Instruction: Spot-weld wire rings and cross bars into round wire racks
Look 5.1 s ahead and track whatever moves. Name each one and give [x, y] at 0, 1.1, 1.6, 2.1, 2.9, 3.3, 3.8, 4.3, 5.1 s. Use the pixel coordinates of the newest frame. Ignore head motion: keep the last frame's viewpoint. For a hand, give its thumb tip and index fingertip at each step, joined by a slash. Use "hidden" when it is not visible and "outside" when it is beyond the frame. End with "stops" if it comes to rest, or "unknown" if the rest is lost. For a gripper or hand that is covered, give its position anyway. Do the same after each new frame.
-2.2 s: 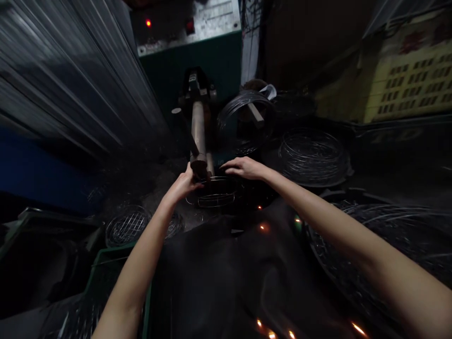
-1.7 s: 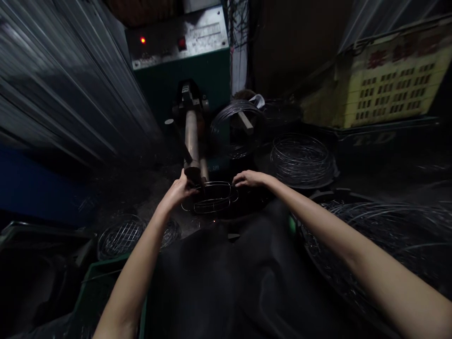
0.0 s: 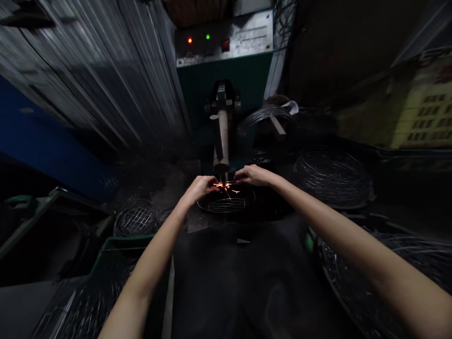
round wire rack: [226, 199] [224, 202] [149, 211] [126, 223] hidden hidden hidden hidden [137, 219]
round wire rack: hidden hidden hidden hidden outside outside outside hidden [249, 250]
left hand: [219, 189]/[220, 185] [214, 201]/[219, 198] [139, 202]/[143, 198] [126, 236]/[122, 235] [247, 242]/[245, 231] [246, 273]/[242, 263] [243, 275]/[242, 265] [242, 272]/[239, 262] [248, 304]/[250, 290]

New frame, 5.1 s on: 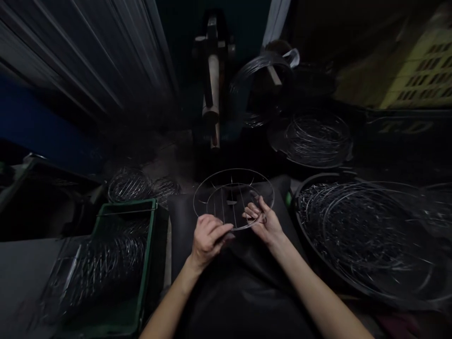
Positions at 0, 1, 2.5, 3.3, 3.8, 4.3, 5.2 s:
round wire rack: [234, 200] [219, 166] [217, 182] [212, 180] [204, 180] [208, 182] [208, 180]
left hand: [231, 235]/[233, 226] [193, 185]/[197, 170] [199, 181]/[212, 174] [207, 164]/[218, 159] [201, 166]/[212, 160] [205, 171]/[215, 166] [203, 167]/[212, 159]
right hand: [256, 196]/[252, 195] [254, 150]/[248, 147] [237, 178]/[233, 162] [238, 169]/[236, 152] [224, 139]/[219, 133] [217, 138]/[219, 137] [213, 135]/[214, 137]

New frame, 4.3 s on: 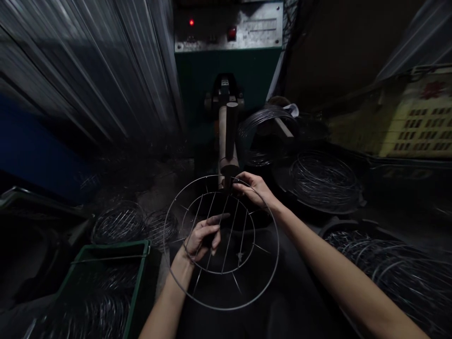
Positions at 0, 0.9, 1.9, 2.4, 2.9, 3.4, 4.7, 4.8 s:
round wire rack: [220, 235] [219, 233] [216, 226] [210, 227] [206, 221] [202, 218] [200, 214] [200, 213]
left hand: [219, 226]/[229, 216] [218, 221]/[226, 208] [219, 216]/[225, 205] [210, 216]/[216, 203] [206, 212]/[211, 200] [205, 209]/[211, 203] [192, 200]/[202, 204] [194, 198]/[200, 201]
right hand: [232, 185]/[234, 183] [227, 182]/[228, 182] [245, 180]/[239, 174] [237, 186]/[236, 185] [231, 181]/[235, 182] [241, 183]/[238, 178] [240, 184]/[240, 180] [249, 198]/[248, 188]

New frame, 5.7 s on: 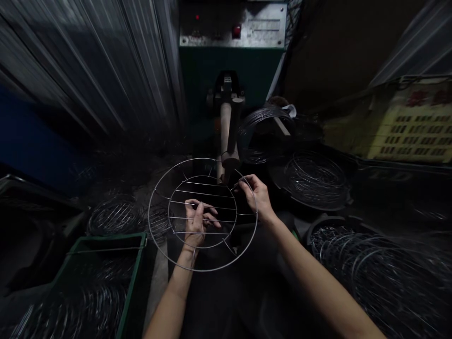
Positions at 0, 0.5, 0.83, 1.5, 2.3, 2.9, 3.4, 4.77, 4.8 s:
round wire rack: [203, 212] [204, 215] [209, 222] [201, 200] [200, 199] [202, 201] [209, 217] [207, 210] [208, 210]
left hand: [201, 202]/[198, 205] [207, 208]/[200, 210] [212, 213]/[205, 215] [213, 196]/[203, 196] [211, 193]/[203, 195] [214, 200]/[206, 198] [206, 203]/[216, 196] [210, 189]/[221, 192] [212, 189]/[222, 193]
right hand: [238, 180]/[239, 182] [251, 204]/[246, 197] [249, 201]/[251, 202] [241, 183]/[241, 184] [233, 175]/[236, 179] [245, 205]/[243, 192] [237, 183]/[234, 183] [248, 188]/[245, 180] [251, 192]/[248, 183]

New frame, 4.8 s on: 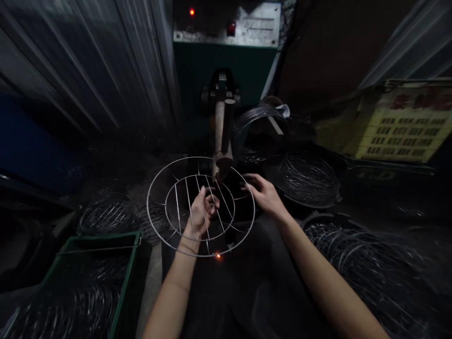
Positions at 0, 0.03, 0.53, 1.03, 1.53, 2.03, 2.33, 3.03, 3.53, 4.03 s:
round wire rack: [201, 207] [202, 208] [198, 209] [195, 204] [195, 203] [196, 203] [196, 201] [195, 203] [194, 203] [203, 224]
left hand: [204, 186]/[215, 190] [205, 186]/[215, 190] [200, 187]/[204, 190] [197, 184]/[201, 186] [202, 184]/[202, 188] [194, 183]/[192, 187] [194, 182]/[192, 185] [190, 188]/[187, 190] [188, 187]/[187, 191] [193, 205]/[194, 209]
right hand: [241, 185]/[239, 177] [244, 189]/[241, 180] [230, 177]/[234, 180] [225, 173]/[229, 175] [242, 204]/[239, 197] [228, 176]/[230, 178] [226, 173]/[228, 175] [234, 181]/[234, 181] [233, 182]/[234, 183] [268, 215]/[269, 205]

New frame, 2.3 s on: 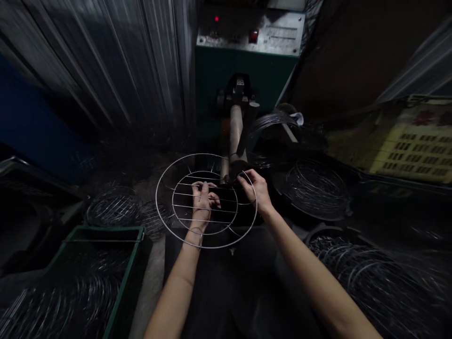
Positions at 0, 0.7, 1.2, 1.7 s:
round wire rack: [206, 202] [206, 203] [205, 204] [213, 225]
left hand: [207, 183]/[204, 186] [202, 188]/[199, 191] [201, 188]/[198, 191] [205, 206]/[205, 209]
right hand: [239, 177]/[240, 179] [247, 185]/[246, 185] [246, 186]/[246, 188] [280, 223]/[282, 213]

